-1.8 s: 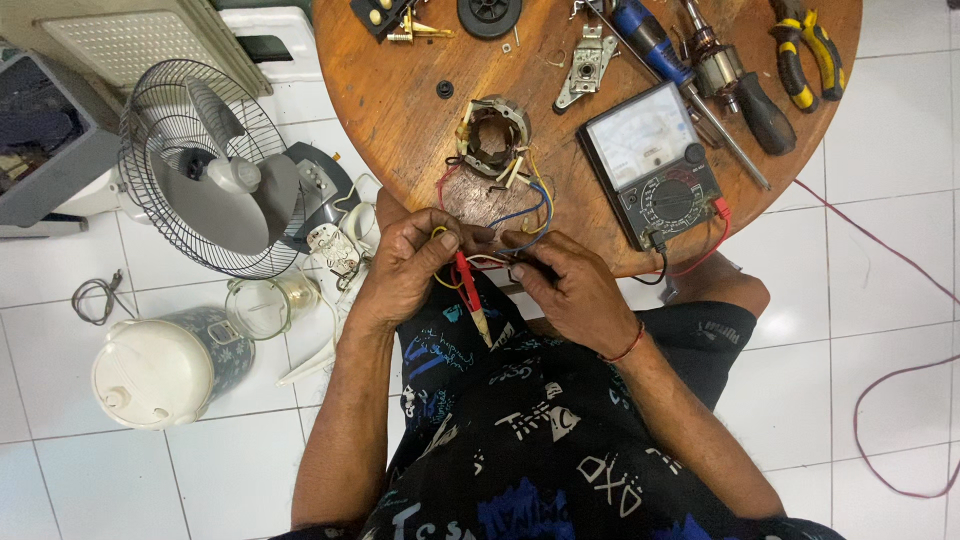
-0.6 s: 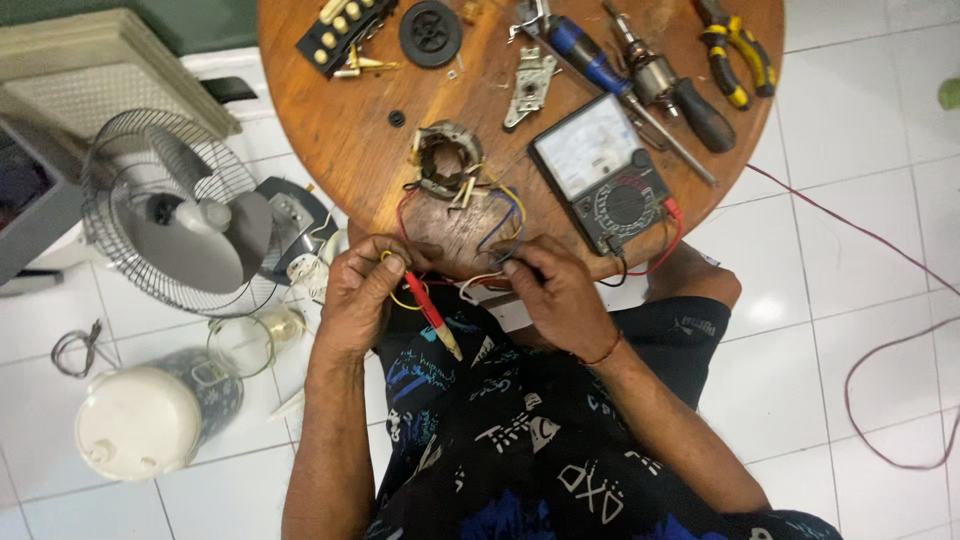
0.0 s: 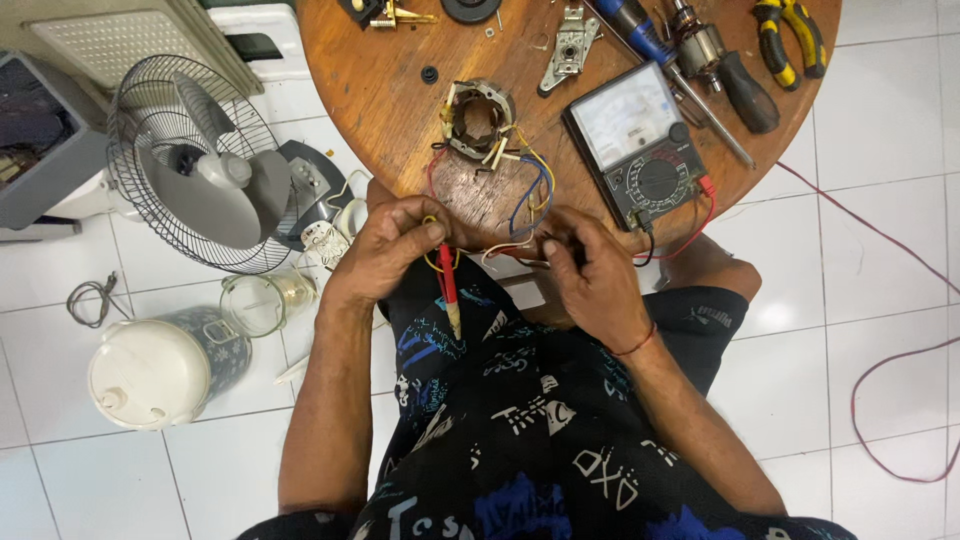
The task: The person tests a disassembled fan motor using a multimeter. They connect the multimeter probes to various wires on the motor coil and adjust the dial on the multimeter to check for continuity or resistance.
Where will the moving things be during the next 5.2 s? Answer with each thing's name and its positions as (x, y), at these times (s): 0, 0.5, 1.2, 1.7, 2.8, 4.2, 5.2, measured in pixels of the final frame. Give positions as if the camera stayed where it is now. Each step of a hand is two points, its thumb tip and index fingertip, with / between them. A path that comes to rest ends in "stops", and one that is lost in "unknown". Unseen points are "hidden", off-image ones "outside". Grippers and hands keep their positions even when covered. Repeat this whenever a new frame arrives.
red multimeter probe: (449, 285) (455, 292) (464, 297) (454, 294) (448, 284) (442, 293) (464, 293)
black multimeter probe: (567, 249) (523, 284) (549, 283) (566, 282) (513, 277) (553, 266) (554, 254)
left hand: (452, 230)/(457, 230) (473, 239)/(479, 245) (476, 243)/(483, 249) (465, 240)/(470, 244) (442, 220)/(446, 224) (441, 236)/(447, 238) (470, 238)/(474, 244)
right hand: (550, 240)/(550, 208) (507, 286)/(492, 263) (518, 286)/(500, 267) (554, 278)/(547, 254) (511, 281)/(500, 260) (542, 260)/(533, 241) (537, 247)/(525, 231)

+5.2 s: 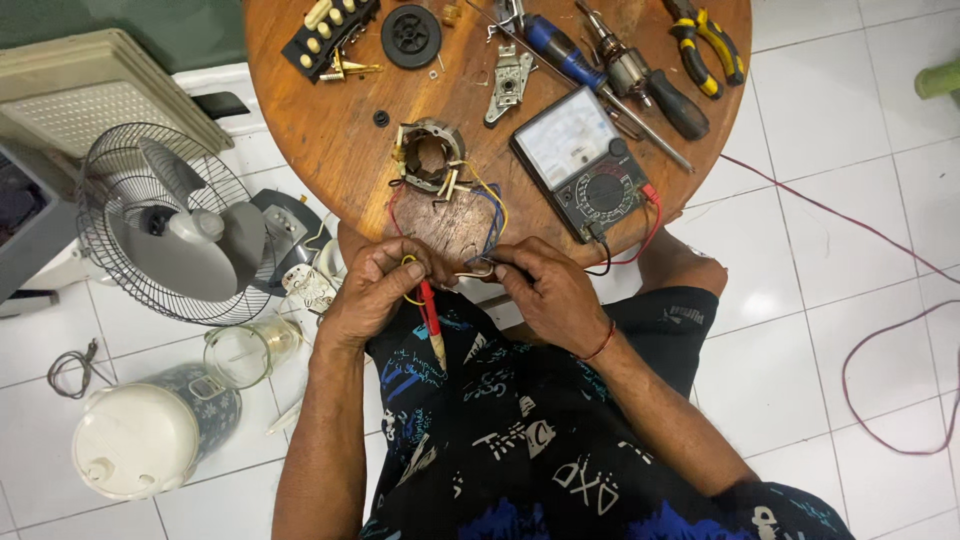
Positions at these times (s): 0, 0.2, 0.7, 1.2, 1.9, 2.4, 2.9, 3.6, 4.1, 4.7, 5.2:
black multimeter probe: (518, 272) (519, 273) (519, 271) (519, 272) (523, 275) (524, 275) (528, 272) (524, 269) (525, 269) (517, 245) (483, 246)
left hand: (432, 265)/(438, 270) (435, 265)/(439, 270) (433, 259)/(437, 266) (434, 258)/(439, 260) (437, 256)/(441, 261) (438, 256)/(442, 261) (439, 256)/(442, 261) (439, 256)/(442, 259) (442, 256)/(445, 260) (418, 248)/(426, 251) (424, 251)/(433, 261)
right hand: (500, 266)/(488, 253) (502, 265)/(490, 253) (504, 264)/(489, 249) (502, 262)/(489, 249) (504, 264)/(490, 253) (506, 262)/(491, 248) (509, 260)/(496, 238) (506, 261)/(490, 246) (506, 261)/(494, 249) (494, 237)/(482, 223) (469, 238)/(463, 224)

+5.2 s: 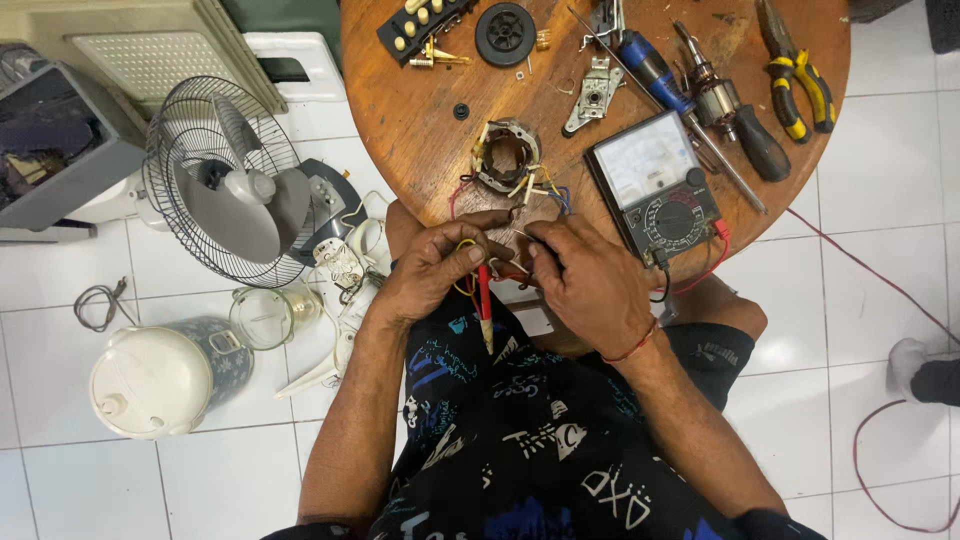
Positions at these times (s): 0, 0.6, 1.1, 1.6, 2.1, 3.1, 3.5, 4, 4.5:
left hand: (493, 252)/(499, 263) (471, 250)/(475, 254) (483, 243)/(487, 249) stops

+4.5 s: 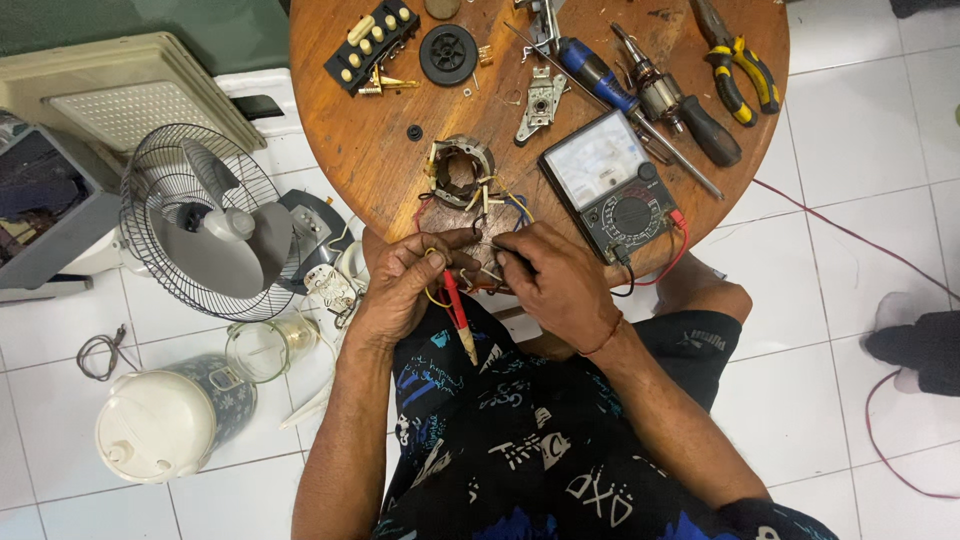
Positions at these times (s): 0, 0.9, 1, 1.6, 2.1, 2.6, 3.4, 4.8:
red multimeter probe: (458, 314) (424, 315) (421, 317) (445, 303) (451, 291) (459, 262) (458, 247) (456, 234)
black multimeter probe: (519, 261) (579, 293) (577, 293) (569, 289) (520, 234) (543, 183) (554, 161) (540, 208)
motor stator coil with wires: (461, 171) (461, 171) (461, 171) (461, 171) (462, 162) (476, 145) stops
left hand: (444, 255)/(450, 263) (407, 255)/(414, 259) (402, 252)/(412, 259) (419, 242)/(429, 249) (418, 230)/(427, 239) (428, 194)/(441, 205) (428, 187)/(439, 193) (426, 170)/(433, 180)
right hand: (505, 253)/(494, 239) (557, 282)/(551, 273) (554, 283)/(551, 274) (547, 277)/(542, 270) (488, 224)/(498, 192) (521, 171)/(521, 160) (537, 169)/(533, 147) (515, 200)/(522, 178)

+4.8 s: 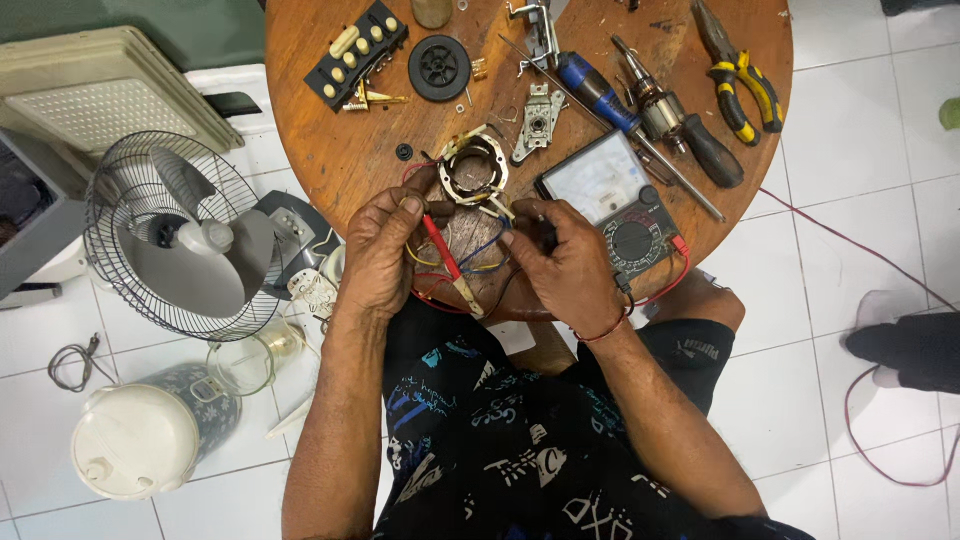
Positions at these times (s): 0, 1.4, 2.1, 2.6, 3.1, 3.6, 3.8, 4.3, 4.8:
red multimeter probe: (450, 262) (475, 322) (482, 323) (447, 317) (407, 307) (408, 307) (406, 305) (405, 303) (380, 232)
black multimeter probe: (538, 235) (545, 279) (536, 271) (562, 251) (492, 175) (498, 180) (494, 178) (494, 188) (542, 197)
motor stator coil with wires: (473, 170) (462, 181) (461, 183) (461, 182) (453, 185) (456, 183) stops
left hand: (418, 196)/(425, 206) (479, 270)/(483, 273) (482, 266)/(486, 271) (423, 266)/(428, 273) (362, 253)/(369, 258) (361, 252)/(368, 258) (361, 253)/(368, 259) (355, 251)/(365, 258) (361, 149)/(357, 168)
right hand: (513, 228)/(520, 203) (522, 279)/(514, 240) (525, 268)/(508, 248) (544, 244)/(536, 218) (486, 178)/(468, 144) (490, 185)/(470, 156) (483, 173)/(464, 154) (503, 179)/(466, 150) (537, 199)/(520, 150)

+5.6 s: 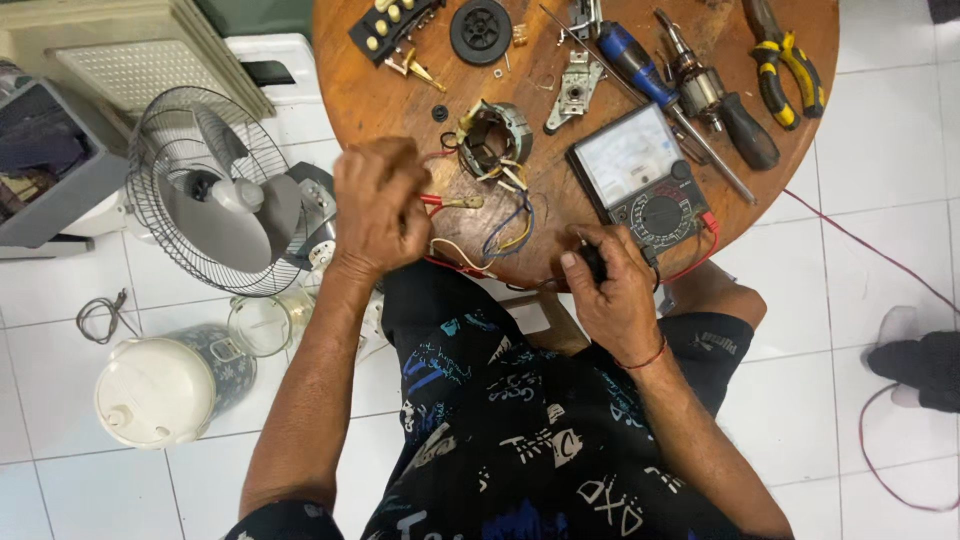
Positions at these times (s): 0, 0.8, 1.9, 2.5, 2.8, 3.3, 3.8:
red multimeter probe: (438, 201) (530, 362) (563, 295) (558, 276) (555, 269) (532, 285) (511, 272)
black multimeter probe: (593, 261) (555, 350) (591, 317) (589, 301) (584, 291) (569, 309) (550, 296)
left hand: (422, 198)/(426, 180) (507, 377)/(514, 372) (499, 265)/(505, 254) (517, 274)/(528, 259) (479, 263)/(505, 244) (476, 246)/(472, 225) (488, 253)/(487, 239)
right hand: (568, 251)/(571, 227) (530, 374)/(520, 329) (563, 315)/(565, 294) (559, 293)/(560, 277) (557, 288)/(560, 272) (530, 298)/(528, 281) (523, 284)/(518, 270)

